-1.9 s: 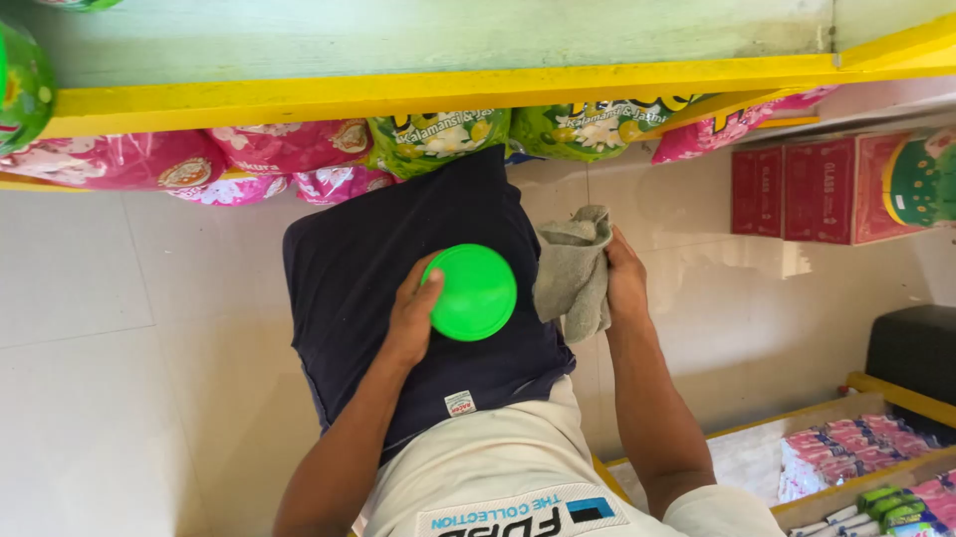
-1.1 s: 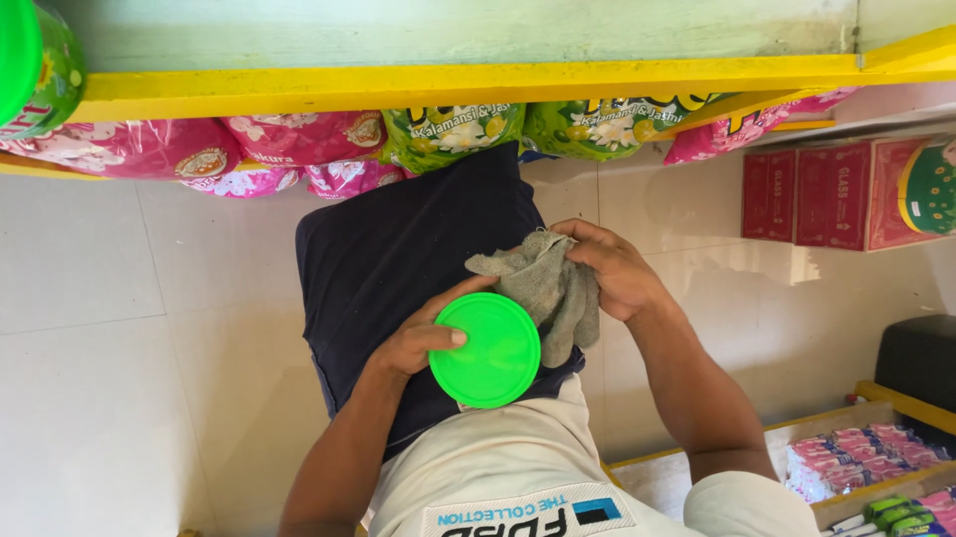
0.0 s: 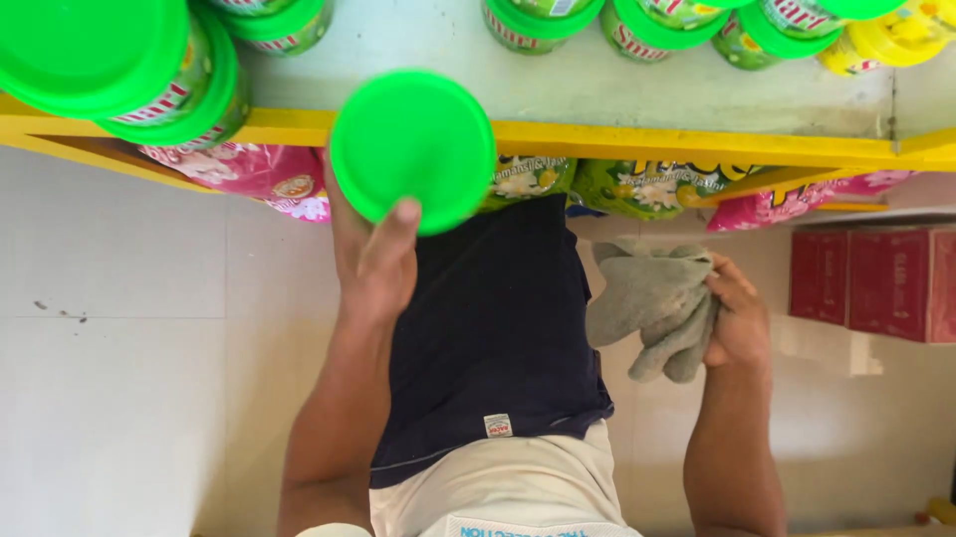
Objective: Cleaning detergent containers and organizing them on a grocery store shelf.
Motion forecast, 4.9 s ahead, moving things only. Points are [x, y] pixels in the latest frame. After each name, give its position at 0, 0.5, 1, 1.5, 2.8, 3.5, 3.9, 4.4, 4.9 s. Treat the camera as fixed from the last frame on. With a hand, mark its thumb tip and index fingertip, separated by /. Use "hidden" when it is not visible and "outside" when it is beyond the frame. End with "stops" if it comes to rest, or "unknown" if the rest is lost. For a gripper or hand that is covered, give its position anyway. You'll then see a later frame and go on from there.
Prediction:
green lidded detergent tub: [412, 154] [421, 78] [419, 103] stops
grey cleaning cloth: [656, 304] [621, 303] [593, 305] [554, 290] [509, 316] [507, 318] [505, 314] [502, 322] [500, 324]
left hand: [415, 207]/[345, 123] [443, 122]/[357, 78] [563, 327]/[561, 268] [493, 303]/[492, 294] [421, 304]/[423, 318] [457, 317]/[447, 299] [437, 318]/[434, 314] [389, 359]/[395, 363] [407, 322]/[415, 331]
right hand: [713, 276]/[704, 259] [671, 273]/[660, 253] [650, 269]/[636, 240] [657, 298]/[641, 289] [618, 373]/[603, 364] [607, 345]/[599, 321] [595, 336]/[621, 304] [641, 351]/[647, 353] [615, 317]/[618, 315]

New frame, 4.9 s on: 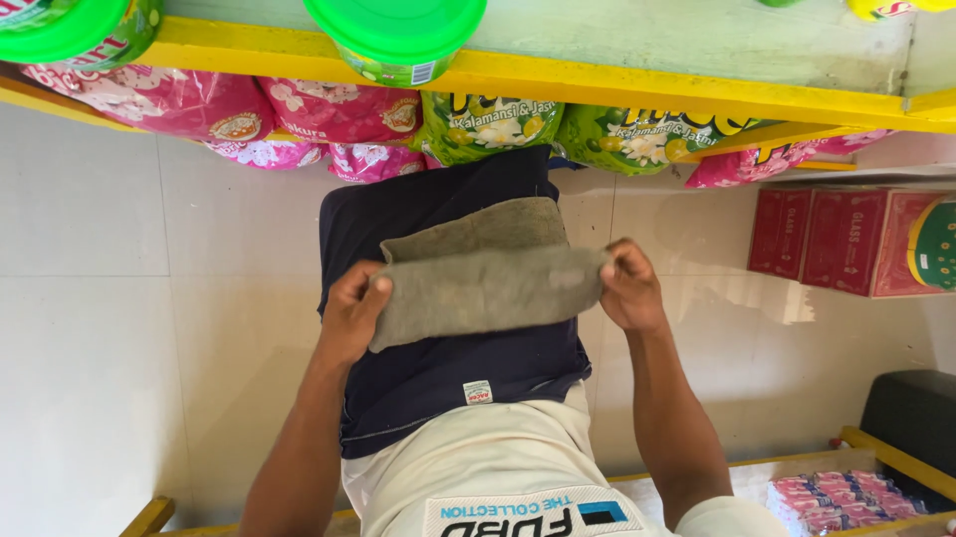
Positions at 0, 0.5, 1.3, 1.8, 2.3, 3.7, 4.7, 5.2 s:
grey cleaning cloth: [485, 276] [484, 263] [483, 263] [482, 262] [486, 265] [486, 314] [487, 312] [479, 305]
left hand: [384, 275]/[393, 285] [385, 257]/[377, 252] [401, 247]/[393, 250] [399, 255]/[391, 257] [375, 257]/[384, 226] [392, 312]/[395, 311] [391, 274]/[389, 280] [388, 277]/[381, 258]
right hand: [604, 267]/[606, 264] [585, 215]/[585, 211] [547, 205]/[548, 192] [552, 219]/[552, 203] [589, 243]/[585, 232] [600, 292]/[594, 287] [583, 251]/[592, 244] [574, 249]/[600, 227]

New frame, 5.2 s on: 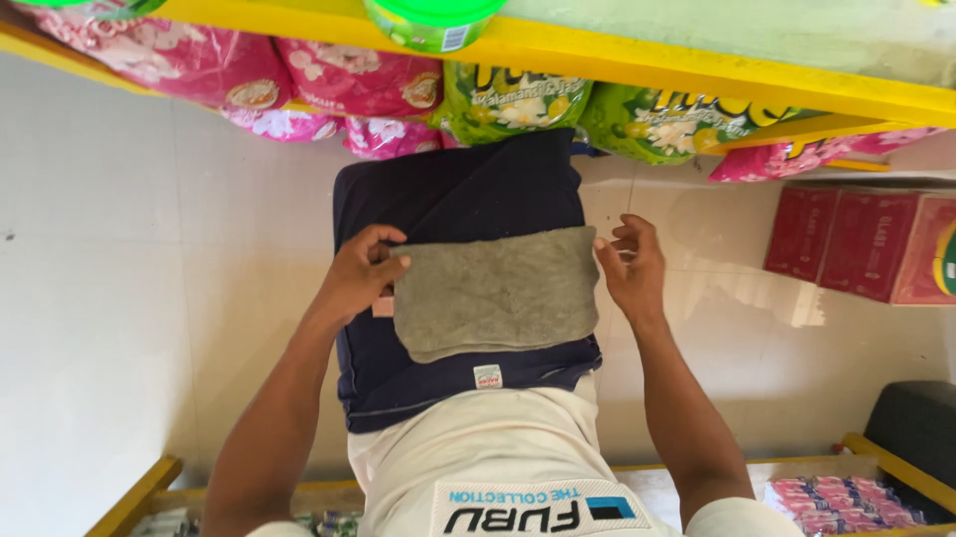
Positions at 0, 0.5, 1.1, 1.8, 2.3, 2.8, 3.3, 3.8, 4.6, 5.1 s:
grey cleaning cloth: [496, 294] [498, 286] [489, 283] [492, 288] [485, 295] [509, 294] [554, 282] [720, 264] [613, 244] [554, 253]
left hand: [405, 262]/[398, 242] [414, 241]/[417, 225] [410, 325]/[415, 309] [422, 351]/[422, 345] [406, 337]/[408, 333] [420, 346]/[410, 344] [443, 299]/[447, 288] [647, 259]/[647, 226] [575, 367]/[597, 342] [527, 289]/[534, 282]
right hand: [596, 240]/[624, 219] [405, 341]/[392, 329] [474, 333]/[475, 324] [482, 344]/[491, 345] [537, 285]/[529, 281] [419, 327]/[427, 339] [556, 326]/[558, 320] [754, 277]/[789, 263] [688, 361]/[692, 343] [616, 292]/[615, 286]

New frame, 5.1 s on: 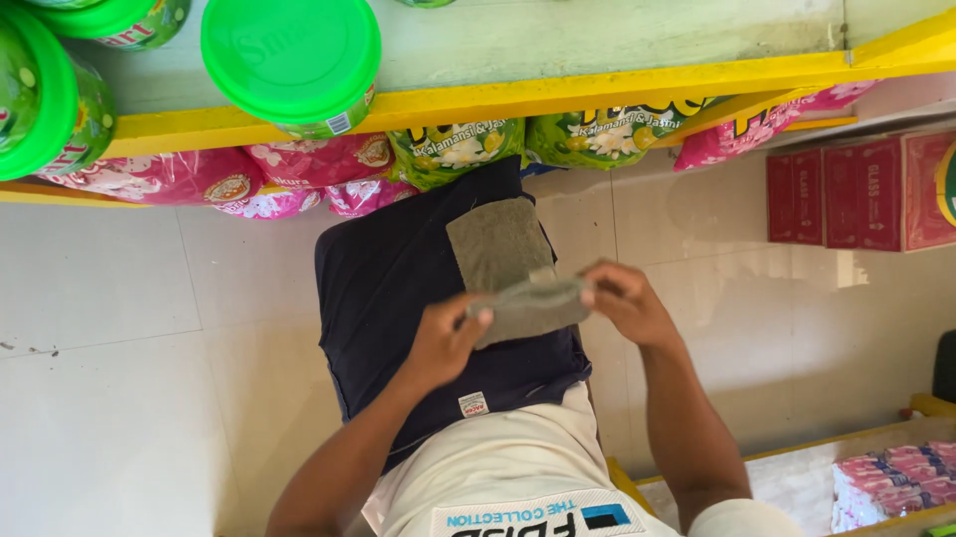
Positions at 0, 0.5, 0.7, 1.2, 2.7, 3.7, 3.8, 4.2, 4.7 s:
grey cleaning cloth: [511, 276] [508, 255] [508, 253] [508, 253] [502, 256] [501, 230] stops
left hand: [488, 315]/[498, 306] [454, 216]/[465, 221] [456, 210]/[458, 212] [478, 308]/[449, 284] [473, 314]/[481, 298] [441, 212]/[453, 216] [439, 210]/[450, 216] [452, 214]/[448, 218] [435, 191]/[441, 191]
right hand: [581, 300]/[580, 295] [541, 201]/[532, 202] [536, 197]/[533, 199] [584, 247]/[568, 261] [561, 288]/[540, 263] [551, 209]/[537, 223] [550, 205]/[535, 219] [536, 196]/[542, 200] [545, 227]/[537, 210]

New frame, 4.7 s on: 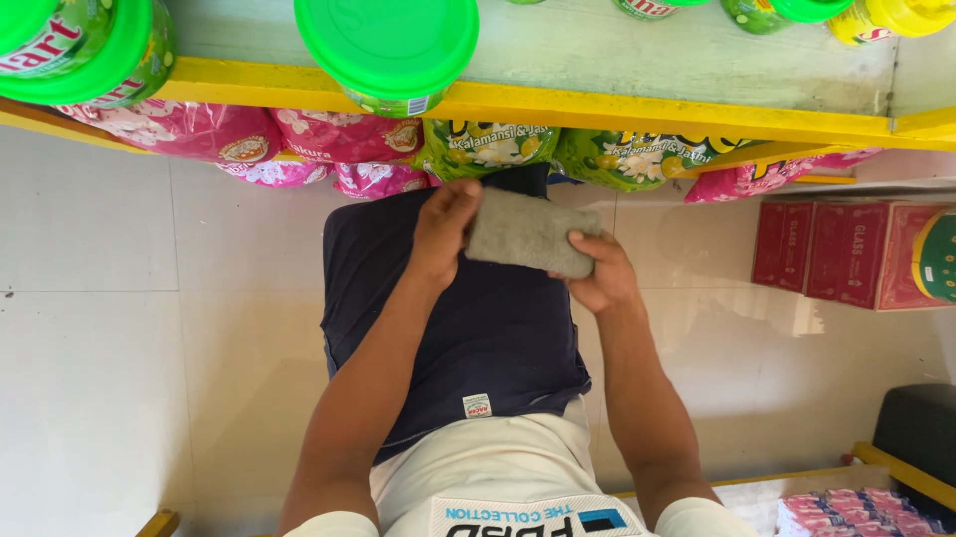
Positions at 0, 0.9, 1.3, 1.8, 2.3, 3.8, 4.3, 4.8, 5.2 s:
green lidded detergent tub: [387, 33] [387, 33] [387, 33] [401, 12] [430, 231] [434, 266] [437, 285] [455, 319] [421, 256]
grey cleaning cloth: [530, 233] [522, 282] [557, 248] [606, 170] [457, 236] [435, 304] [437, 299] [444, 301] [491, 308]
left hand: [476, 187]/[478, 188] [527, 254]/[519, 239] [410, 176]/[389, 161] [465, 69]/outside [369, 212]/[407, 173] [385, 248]/[422, 204] [392, 259]/[433, 208] [424, 276]/[470, 239] [363, 243]/[392, 180]
right hand: [573, 237]/[564, 219] [544, 261]/[528, 228] [620, 210]/[557, 192] [670, 151]/[651, 111] [454, 285]/[459, 214] [436, 337]/[426, 295] [440, 335]/[430, 291] [453, 324]/[415, 287] [488, 292]/[487, 256]

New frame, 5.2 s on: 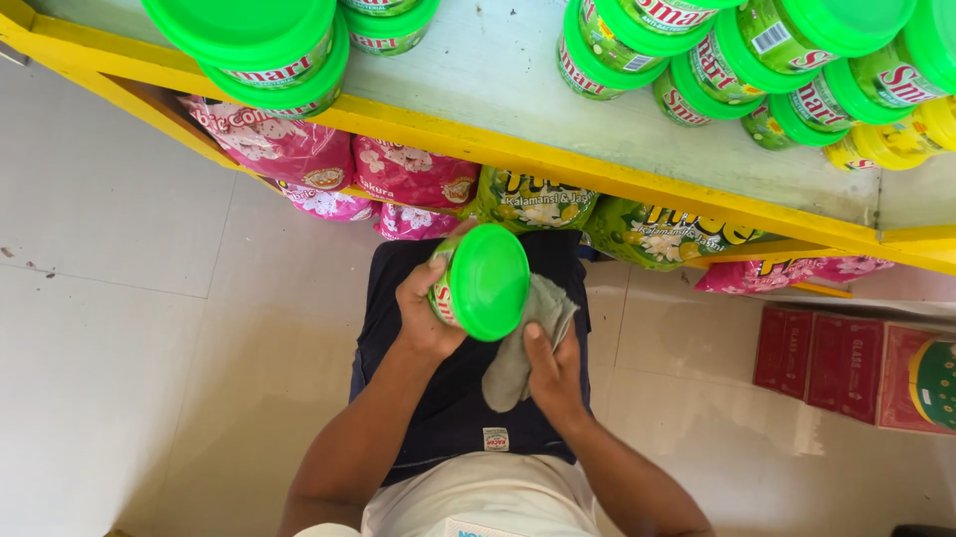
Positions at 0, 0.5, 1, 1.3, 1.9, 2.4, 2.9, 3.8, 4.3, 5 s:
green lidded detergent tub: [481, 282] [498, 309] [495, 285] [499, 319] [491, 291] [488, 299] [481, 297] [488, 310] [490, 318] [494, 332]
grey cleaning cloth: [532, 340] [530, 272] [533, 348] [567, 318] [499, 386] [559, 309] [513, 357] [504, 340] [512, 327] [562, 303]
left hand: [437, 261]/[467, 216] [493, 298]/[489, 246] [453, 259]/[477, 241] [463, 291]/[513, 251] [449, 266]/[494, 236] [450, 288]/[486, 229] [439, 279]/[477, 229] [452, 292]/[488, 246] [460, 292]/[497, 250] [463, 307]/[508, 261]
right hand: [532, 324]/[533, 294] [520, 281]/[517, 264] [523, 358]/[536, 334] [551, 330]/[562, 300] [508, 407]/[493, 370] [554, 313]/[560, 292] [515, 379]/[513, 355] [499, 359]/[495, 331] [506, 349]/[503, 317] [556, 315]/[549, 289]

